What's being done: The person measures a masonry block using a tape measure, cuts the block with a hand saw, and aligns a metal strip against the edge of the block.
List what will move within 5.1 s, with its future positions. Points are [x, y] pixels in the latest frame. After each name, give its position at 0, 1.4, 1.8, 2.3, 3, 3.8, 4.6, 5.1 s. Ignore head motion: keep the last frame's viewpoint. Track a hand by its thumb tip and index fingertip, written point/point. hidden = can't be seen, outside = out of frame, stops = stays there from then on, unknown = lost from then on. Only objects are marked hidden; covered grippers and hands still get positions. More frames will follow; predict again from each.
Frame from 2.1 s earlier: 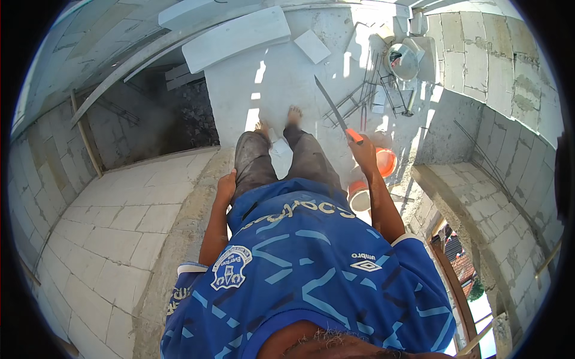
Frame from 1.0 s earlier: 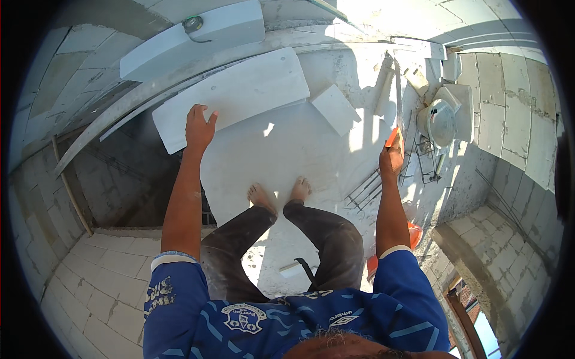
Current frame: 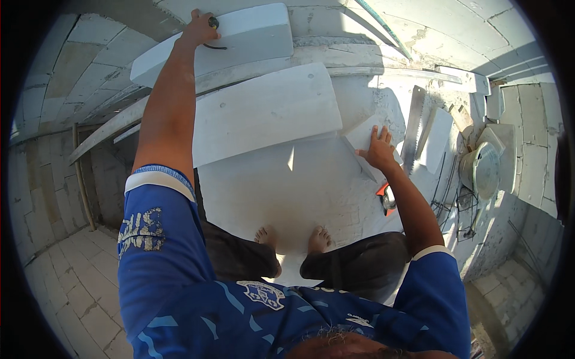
green and black tape measure: [211, 23] [168, 145] [171, 152] [175, 153] [187, 153] [199, 139] [160, 151] [153, 148]
long white masonry block: [256, 112] [254, 123] [259, 126] [266, 119] [257, 131] stops
left hand: [217, 32]/[211, 14] [179, 146]/[166, 139] [187, 153]/[174, 141] [182, 152]/[181, 125] [196, 130]/[219, 123] [219, 143]/[223, 130] [174, 145]/[174, 145] [166, 145]/[168, 145]
right hand: [357, 153]/[377, 126] [317, 73]/[335, 69] [329, 79]/[347, 80] [310, 112]/[333, 92] [266, 134]/[288, 120] [223, 139]/[230, 137] [264, 103]/[262, 96] [292, 116]/[293, 115]

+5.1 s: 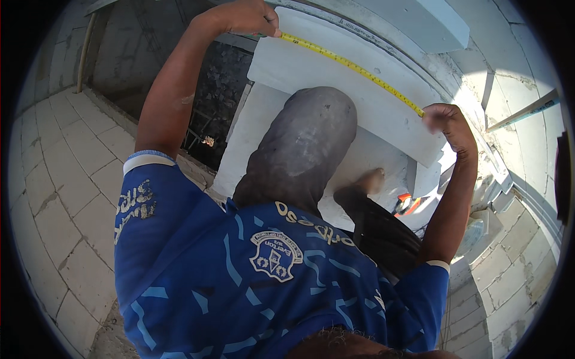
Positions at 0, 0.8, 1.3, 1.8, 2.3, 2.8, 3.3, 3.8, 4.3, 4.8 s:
green and black tape measure: [258, 29] [240, 21] [242, 19] [245, 19] [244, 18] [243, 21] [241, 19] [243, 21] [242, 19] [254, 19]
left hand: [270, 35]/[263, 34] [257, 26]/[254, 26] [256, 23]/[256, 24] [259, 23]/[259, 25] [259, 22]/[260, 23] [259, 25]/[260, 25] [255, 24]/[256, 24] [255, 25]/[257, 25] [253, 22]/[260, 24] [263, 22]/[269, 24]
right hand: [425, 116]/[422, 113] [460, 125]/[458, 129] [462, 129]/[459, 133] [463, 129]/[461, 133] [459, 131]/[457, 132] [454, 125]/[453, 129] [454, 125]/[451, 128] [453, 125]/[451, 128] [453, 125]/[451, 126] [458, 136]/[456, 133]

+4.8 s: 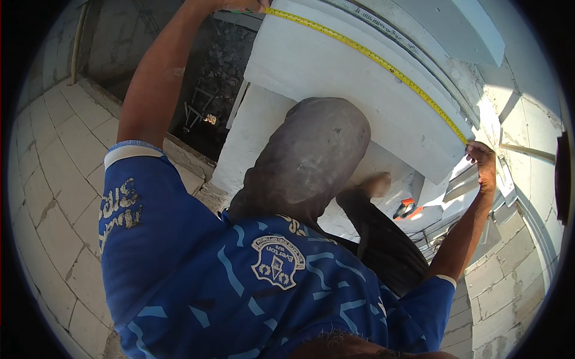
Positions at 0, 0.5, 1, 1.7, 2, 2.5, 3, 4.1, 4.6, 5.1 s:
green and black tape measure: [241, 8] [223, 0] [219, 1] outside [213, 0] outside [209, 2] stops
left hand: [252, 11]/[260, 13] [235, 8]/[235, 9] [229, 8]/[230, 7] [228, 9]/[228, 7] [227, 8]/[226, 7] [231, 6]/[232, 5] [225, 9]/[226, 7] stops
right hand: [469, 145]/[467, 141] [464, 136]/[461, 131] [462, 134]/[460, 127] [464, 129]/[459, 125] [462, 131]/[457, 129] [465, 136]/[462, 134] [460, 130]/[459, 130] [456, 124]/[454, 125] [465, 138]/[466, 136] [457, 124]/[456, 123]

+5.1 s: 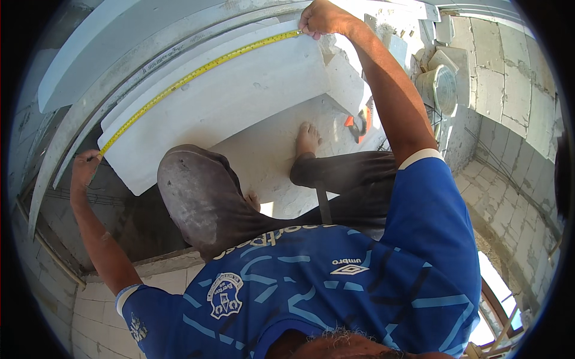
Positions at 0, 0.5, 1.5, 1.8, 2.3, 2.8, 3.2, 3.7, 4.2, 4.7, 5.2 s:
green and black tape measure: [89, 159] [87, 160] [69, 147] [100, 143] [166, 43] outside stops
long white masonry block: [208, 99] [208, 99] [208, 99] [208, 99] [208, 99] [208, 99] [208, 99] [208, 99] [208, 99] [208, 99] [241, 84]
left hand: [98, 156]/[98, 154] [95, 156]/[95, 153] [81, 149]/[81, 150] [112, 162]/[112, 134] [186, 64]/[174, 33] outside [175, 55]/[159, 43] [175, 70]/[164, 67] [176, 69]/[165, 62] [237, 32]/[220, 25] [264, 42]/[237, 25]
right hand: [303, 29]/[303, 29] [317, 29]/[320, 26] [413, 52]/[411, 50] [355, 42]/[348, 40] [331, 23]/[326, 5] [384, 70]/[383, 58] [382, 78]/[384, 68] [423, 119]/[418, 112] [389, 181]/[376, 178] [381, 197]/[371, 191] [337, 115]/[346, 91]

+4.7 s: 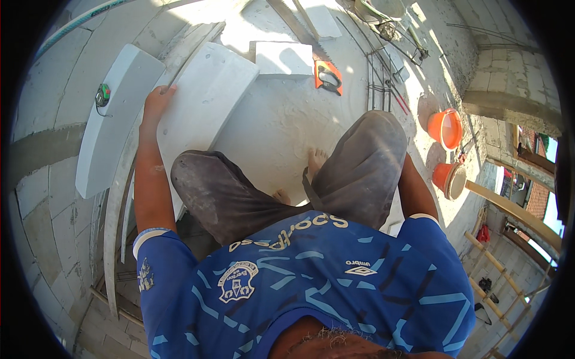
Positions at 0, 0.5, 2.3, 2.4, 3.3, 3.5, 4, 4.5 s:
hand saw with orange handle: [310, 43] [310, 43] [345, 42] [348, 41] [268, 79] [272, 80] stops
long white masonry block: [193, 117] [192, 116] [195, 121] [196, 121] [186, 127] stops
left hand: [175, 86]/[167, 88] [195, 79]/[174, 81] [202, 73]/[193, 78] [202, 73]/[194, 79] [211, 63]/[207, 56] [212, 62]/[211, 52] stops
right hand: [373, 122]/[363, 123] [292, 85]/[281, 62] [372, 75]/[373, 74] [378, 75]/[379, 75] [307, 114]/[310, 96] stops

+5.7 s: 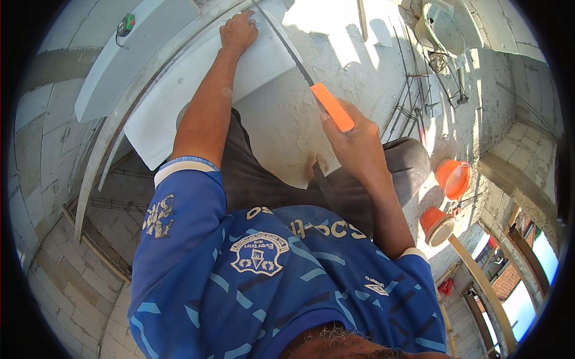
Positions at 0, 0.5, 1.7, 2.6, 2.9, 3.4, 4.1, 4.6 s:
hand saw with orange handle: [302, 70] [305, 65] [314, 88] [325, 96] [311, 54] [311, 54] [308, 46] [309, 46]
left hand: [255, 21]/[252, 12] [254, 26]/[240, 20] [249, 20]/[243, 26] [246, 19]/[238, 26] [256, 19]/[248, 25] unknown
right hand: [327, 112]/[332, 97] [332, 112]/[335, 103] [343, 142]/[346, 128] [339, 140]/[341, 125] [324, 96]/[328, 90] [337, 101]/[341, 107] [325, 86]/[325, 84] [326, 90]/[329, 90]

